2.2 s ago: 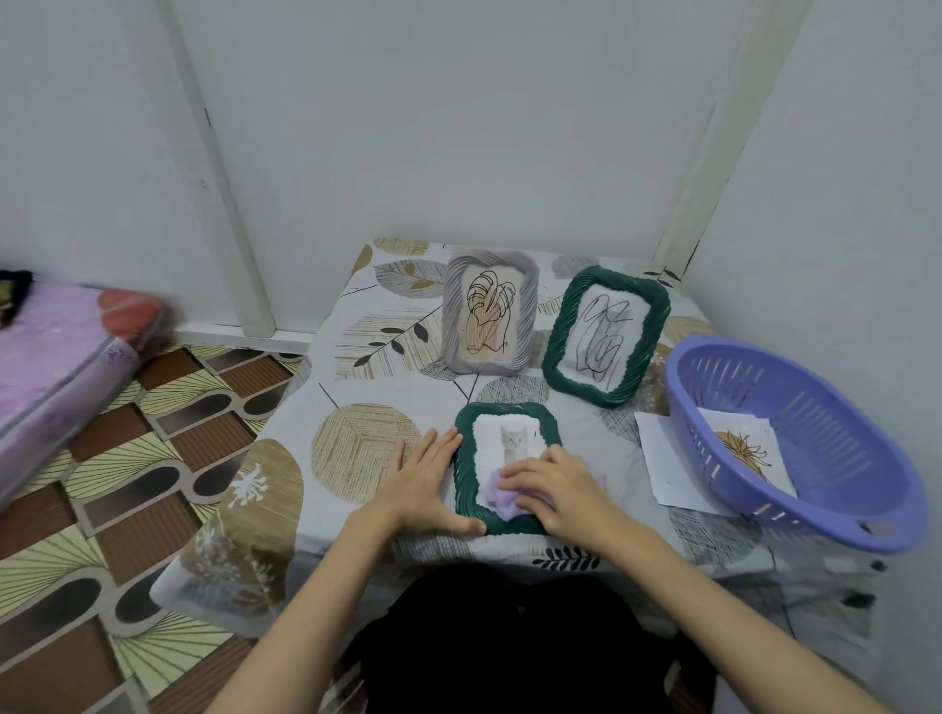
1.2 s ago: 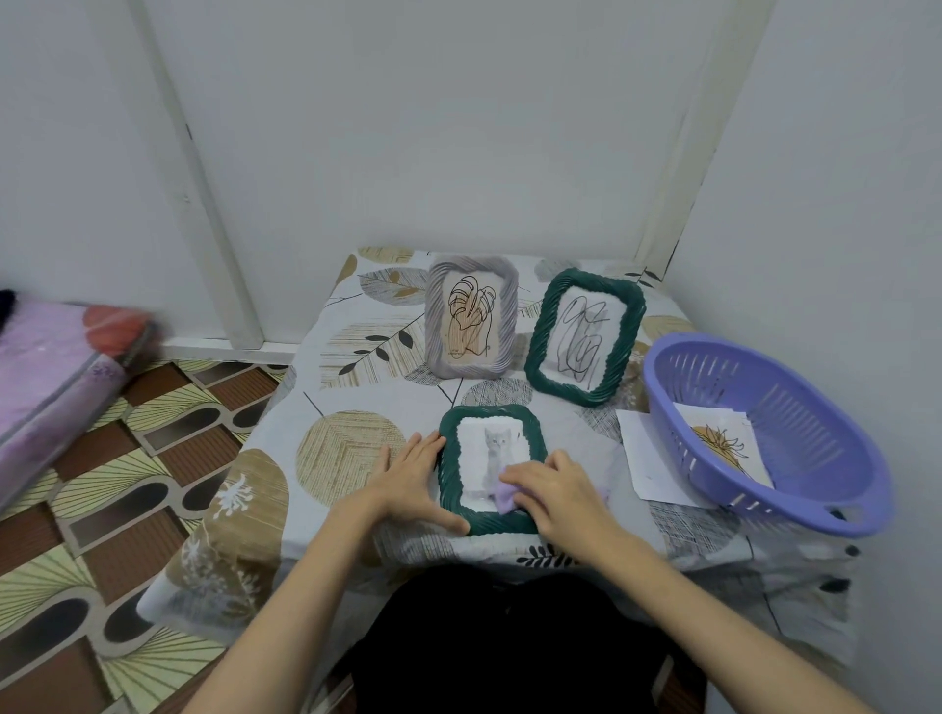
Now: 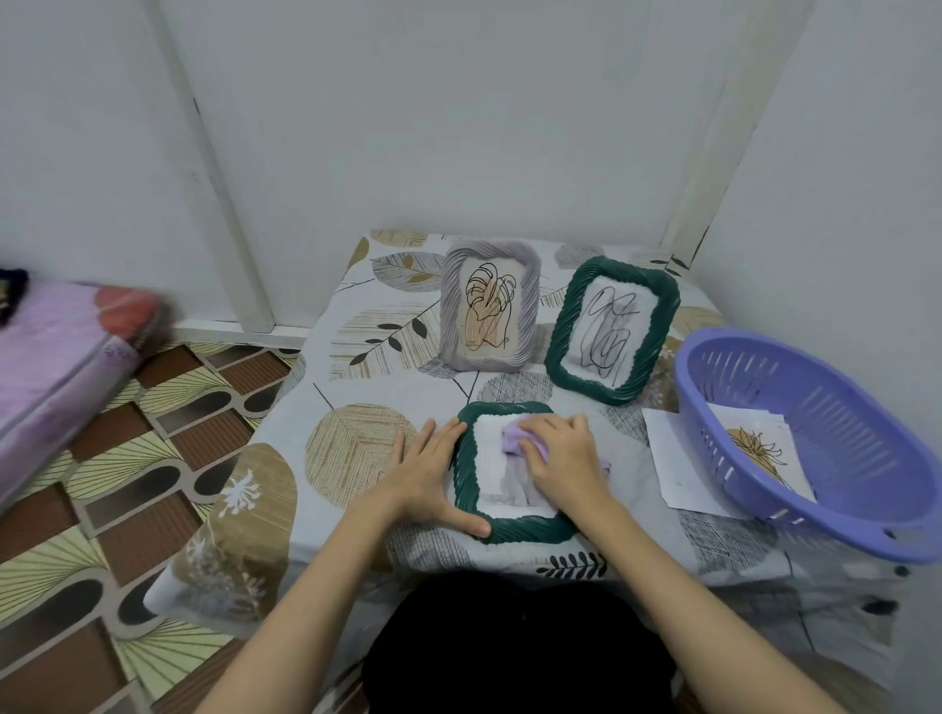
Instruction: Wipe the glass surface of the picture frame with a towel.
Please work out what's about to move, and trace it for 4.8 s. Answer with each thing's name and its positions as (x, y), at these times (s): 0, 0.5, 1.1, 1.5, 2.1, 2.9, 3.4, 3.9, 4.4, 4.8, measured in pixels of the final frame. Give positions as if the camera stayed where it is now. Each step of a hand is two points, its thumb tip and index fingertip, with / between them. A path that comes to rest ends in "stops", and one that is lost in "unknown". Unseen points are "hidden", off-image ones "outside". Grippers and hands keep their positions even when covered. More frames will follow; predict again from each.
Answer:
lilac towel: (517, 439) (494, 451) (511, 460) (488, 451) (509, 456) (611, 536) (541, 486) (373, 466) stops
green frame with cat picture: (511, 473) (512, 471) (512, 472) (513, 471) (511, 472) (516, 473) (494, 462) (516, 475) (520, 479) (526, 431)
left hand: (490, 532)/(466, 419) (490, 531)/(465, 420) (490, 532)/(466, 419) (491, 531)/(462, 418) (495, 537)/(462, 418) (499, 534)/(463, 421) (541, 489)/(522, 410) (369, 457)/(361, 433) (493, 496)/(486, 442) (484, 467)/(484, 375)
right hand: (519, 438)/(518, 424) (496, 450)/(493, 437) (523, 459)/(509, 438) (501, 447)/(485, 426) (520, 449)/(502, 438) (600, 497)/(569, 484) (549, 479)/(553, 427) (562, 487)/(566, 449) (555, 500)/(566, 477) (571, 471)/(599, 402)

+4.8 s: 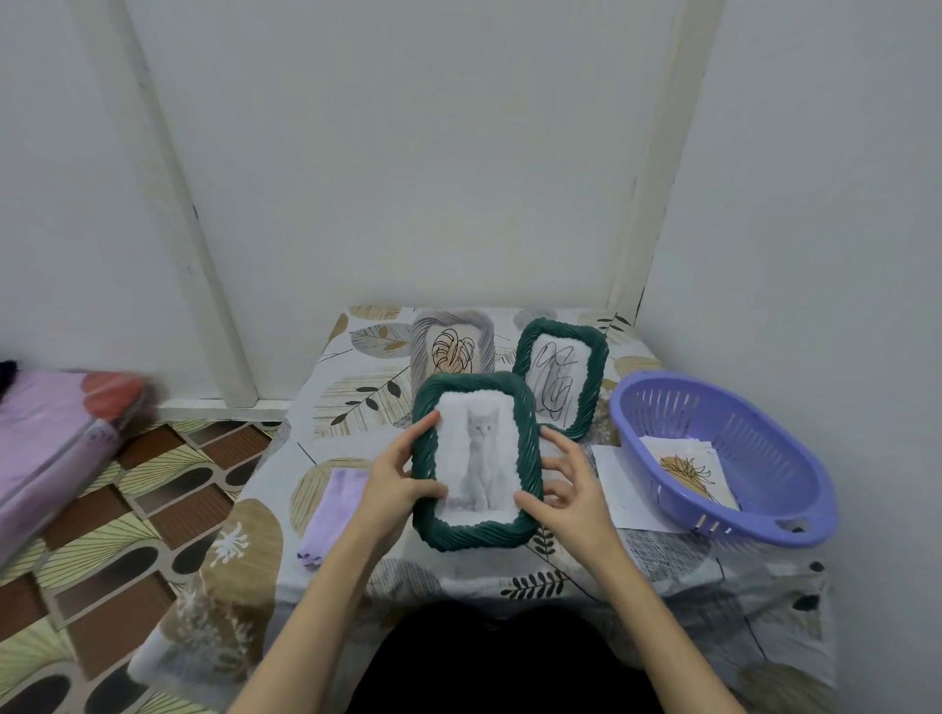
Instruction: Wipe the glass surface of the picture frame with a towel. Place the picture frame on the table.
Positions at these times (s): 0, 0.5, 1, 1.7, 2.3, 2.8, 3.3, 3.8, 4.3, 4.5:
green frame with cat picture: (477, 459) (423, 428) (355, 389) (345, 382) stops
gray picture frame: (452, 347) (452, 347) (452, 347) (452, 347) (452, 347) (439, 345) (447, 368) (474, 409) (498, 467) (509, 490)
brown cardboard back panel: hidden hidden hidden hidden hidden hidden hidden hidden (498, 474) (508, 495)
white paper with leaf drawing: (452, 352) (452, 352) (452, 352) (452, 352) (452, 352) (448, 360) (453, 384) hidden hidden hidden
left hand: (446, 496)/(442, 417) (391, 464)/(387, 386) (331, 415)/(317, 353) (326, 408)/(309, 352) (343, 409)/(318, 351) (405, 362)/(411, 330) (422, 372)/(412, 322) (466, 433)/(453, 397) (491, 437)/(467, 373) (497, 472)/(447, 400)
right hand: (518, 492)/(536, 432) (453, 416)/(462, 340) (387, 366)/(363, 322) (372, 362)/(351, 324) (382, 365)/(364, 321) (478, 361)/(475, 317) (483, 390)/(488, 329) (499, 366)/(495, 342) (546, 422)/(527, 395) (526, 425)/(533, 394)

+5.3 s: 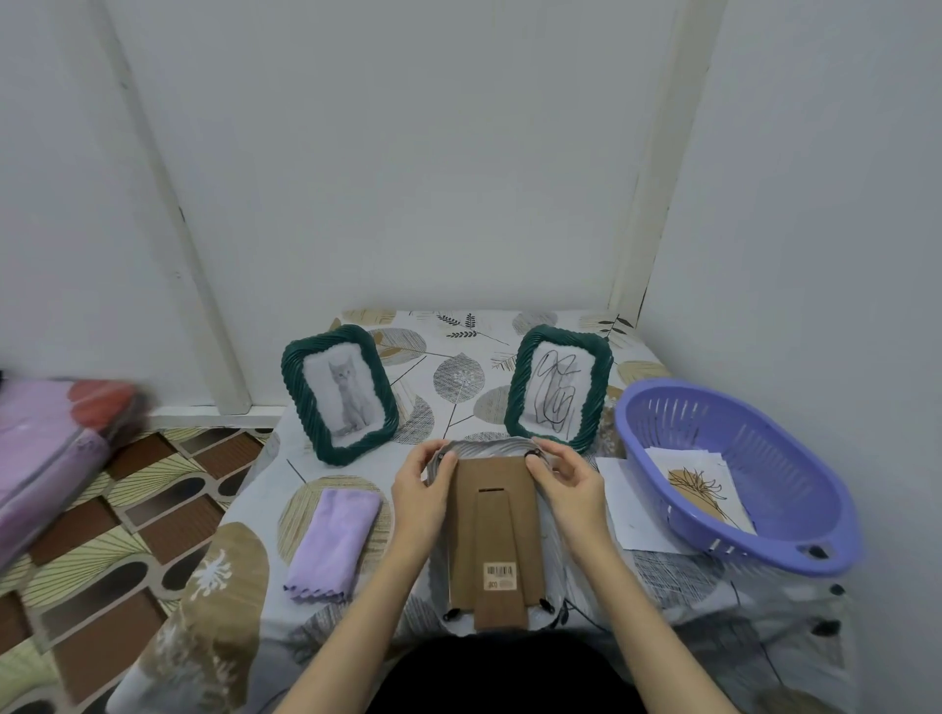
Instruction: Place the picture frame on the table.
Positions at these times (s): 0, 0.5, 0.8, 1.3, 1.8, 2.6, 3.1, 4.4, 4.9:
brown cardboard back panel: (496, 534) (494, 535) (492, 550) (490, 547) (490, 530) (488, 529) (489, 530) (486, 494) (439, 491)
left hand: (453, 452)/(455, 442) (452, 451)/(455, 443) (450, 474)/(447, 474) (460, 520)/(447, 495) (470, 502)/(450, 464) (479, 618)/(466, 593) (475, 615)/(469, 592) (491, 558)/(473, 500) (448, 549)/(424, 496)
right hand: (528, 460)/(530, 441) (522, 453)/(518, 436) (519, 482)/(510, 461) (501, 512)/(515, 477) (498, 494)/(510, 462) (534, 592)/(534, 562) (540, 595)/(528, 576) (497, 553)/(499, 523) (521, 534)/(517, 500)

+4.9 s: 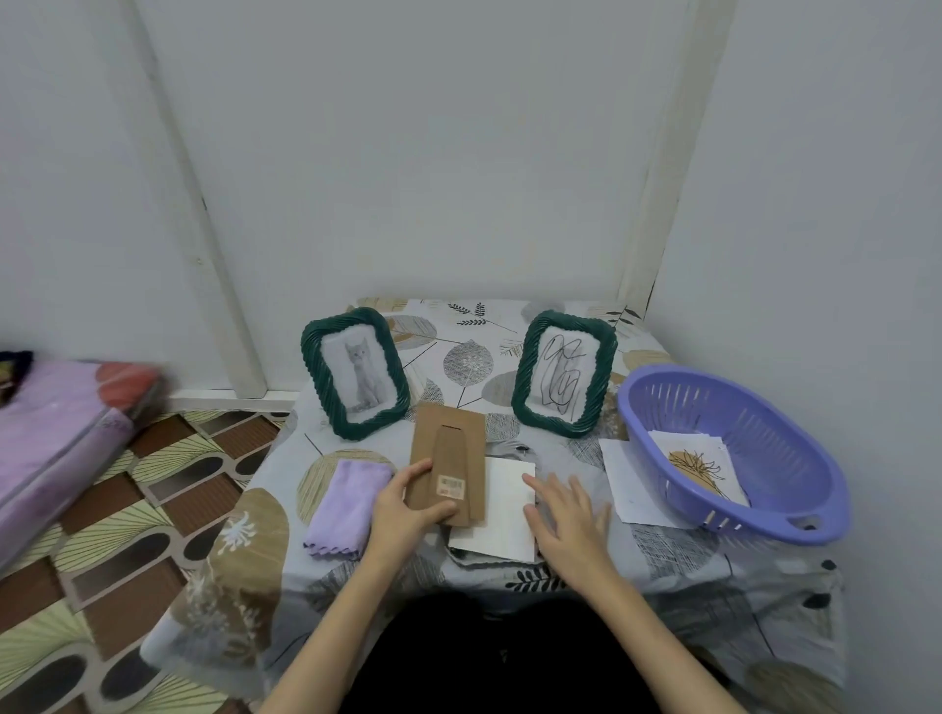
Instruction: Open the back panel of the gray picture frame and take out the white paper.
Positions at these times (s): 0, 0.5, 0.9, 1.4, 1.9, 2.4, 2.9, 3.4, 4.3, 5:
brown cardboard back panel: (447, 464) (428, 496) (436, 497) (409, 491) stops
white paper with leaf drawing: (500, 509) (515, 499) (520, 508) (515, 511) (507, 506) (590, 435) (658, 460) (654, 480) (634, 488) (634, 488)
flower picture: (698, 468) (698, 468) (698, 468) (698, 468) (698, 468) (698, 468) (698, 468) (698, 468) (703, 461) (667, 426)
purple plastic basket: (733, 452) (733, 452) (733, 452) (733, 452) (733, 452) (730, 447) (761, 436) (742, 441) (730, 452) (730, 452)
left hand: (456, 515)/(434, 467) (424, 540)/(410, 491) (461, 535)/(448, 480) (502, 539)/(483, 476) (491, 530)/(482, 469) (556, 474)/(560, 427) (637, 494)/(623, 447) (645, 489)/(632, 467) (664, 457)/(633, 411) (639, 392)/(643, 365)
right hand: (524, 503)/(521, 473) (566, 501)/(549, 480) (576, 515)/(548, 490) (555, 522)/(532, 505) (519, 532)/(529, 498) (672, 477)/(659, 450) (728, 448)/(714, 421) (685, 472)/(668, 446) (747, 482)/(760, 474) (696, 409)/(686, 392)

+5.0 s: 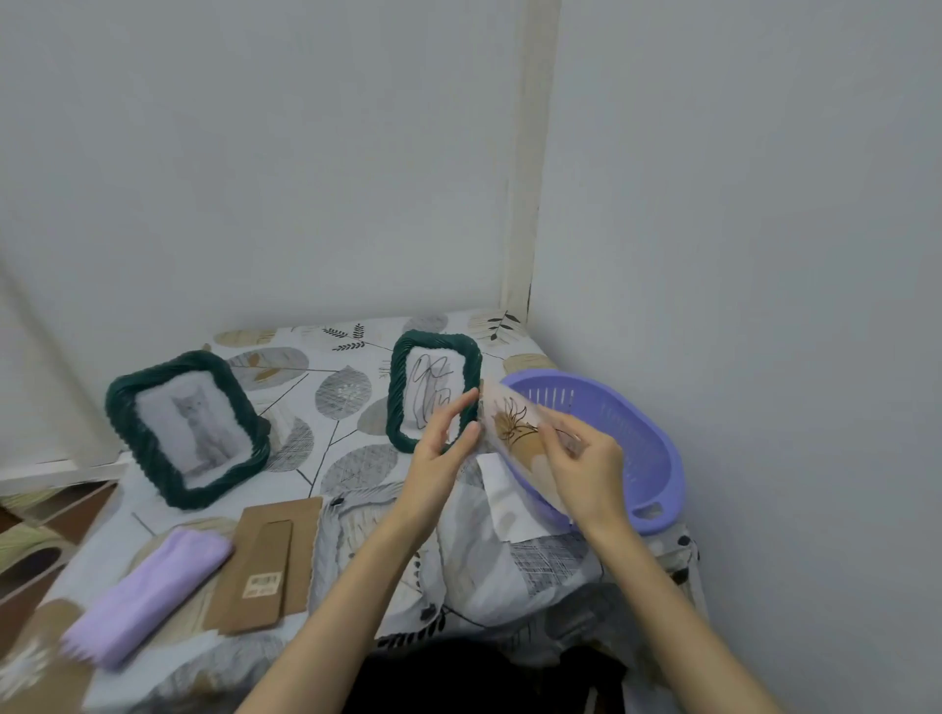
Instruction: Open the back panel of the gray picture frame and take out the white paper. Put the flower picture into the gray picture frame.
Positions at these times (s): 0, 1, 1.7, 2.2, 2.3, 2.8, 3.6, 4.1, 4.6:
brown cardboard back panel: (266, 564) (266, 564) (266, 564) (266, 564) (266, 564) (266, 564) (271, 558) (249, 527) (357, 507)
flower picture: (520, 442) (324, 519) (343, 570) (337, 575) (330, 578) (311, 586) (280, 613) stops
left hand: (481, 414)/(486, 385) (334, 510)/(340, 444) (352, 597)/(347, 532) (363, 594)/(344, 539) (360, 605)/(348, 539) (339, 626)/(345, 540) (288, 557)/(236, 560) (266, 540)/(220, 541) (349, 511)/(334, 508)
right hand: (541, 422)/(532, 405) (381, 521)/(373, 472) (396, 565)/(392, 513) (407, 583)/(399, 537) (408, 583)/(400, 538) (398, 590)/(398, 532) (385, 601)/(399, 533) (381, 614)/(397, 536) (368, 524)/(370, 481)

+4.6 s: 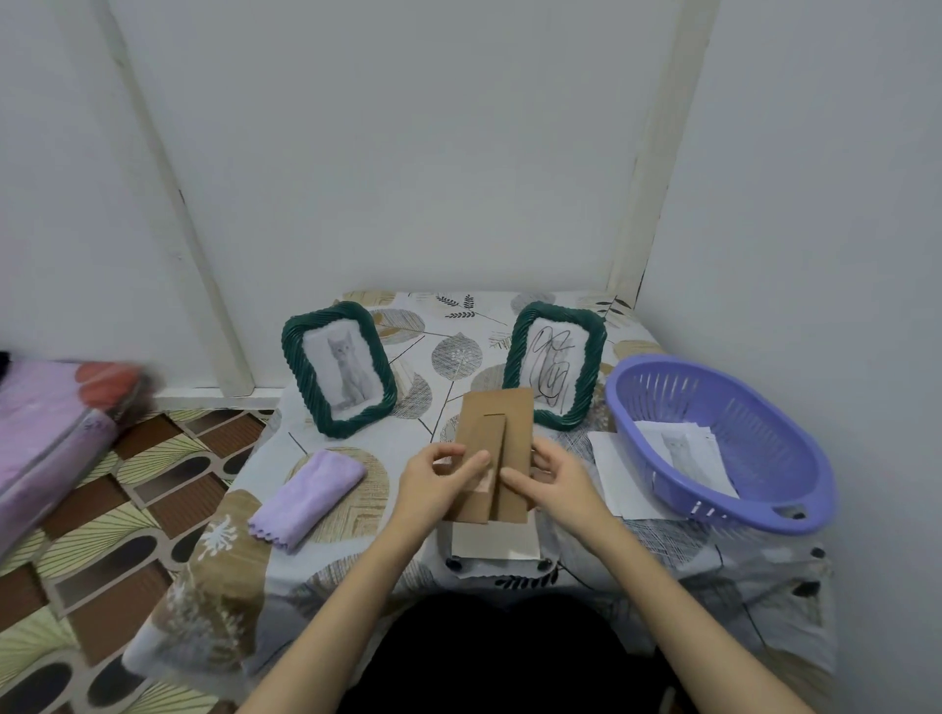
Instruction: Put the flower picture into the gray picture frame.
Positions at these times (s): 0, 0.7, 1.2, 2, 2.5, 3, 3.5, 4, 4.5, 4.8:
brown cardboard back panel: (492, 455) (493, 495) (494, 507) stops
left hand: (484, 458)/(467, 453) (468, 499)/(459, 458) (466, 514)/(460, 471) (469, 519)/(461, 482) (468, 521)/(459, 484) (494, 540)/(478, 475) (490, 535)/(475, 475) (492, 540)/(476, 479) (476, 475)/(462, 441) (476, 476)/(465, 450)
right hand: (501, 471)/(504, 434) (495, 511)/(522, 455) (493, 525)/(518, 465) (498, 524)/(516, 487) (495, 523)/(512, 489) (499, 526)/(514, 500) (516, 473)/(517, 451) (512, 477)/(520, 450) (511, 480)/(515, 455) (511, 481)/(516, 456)

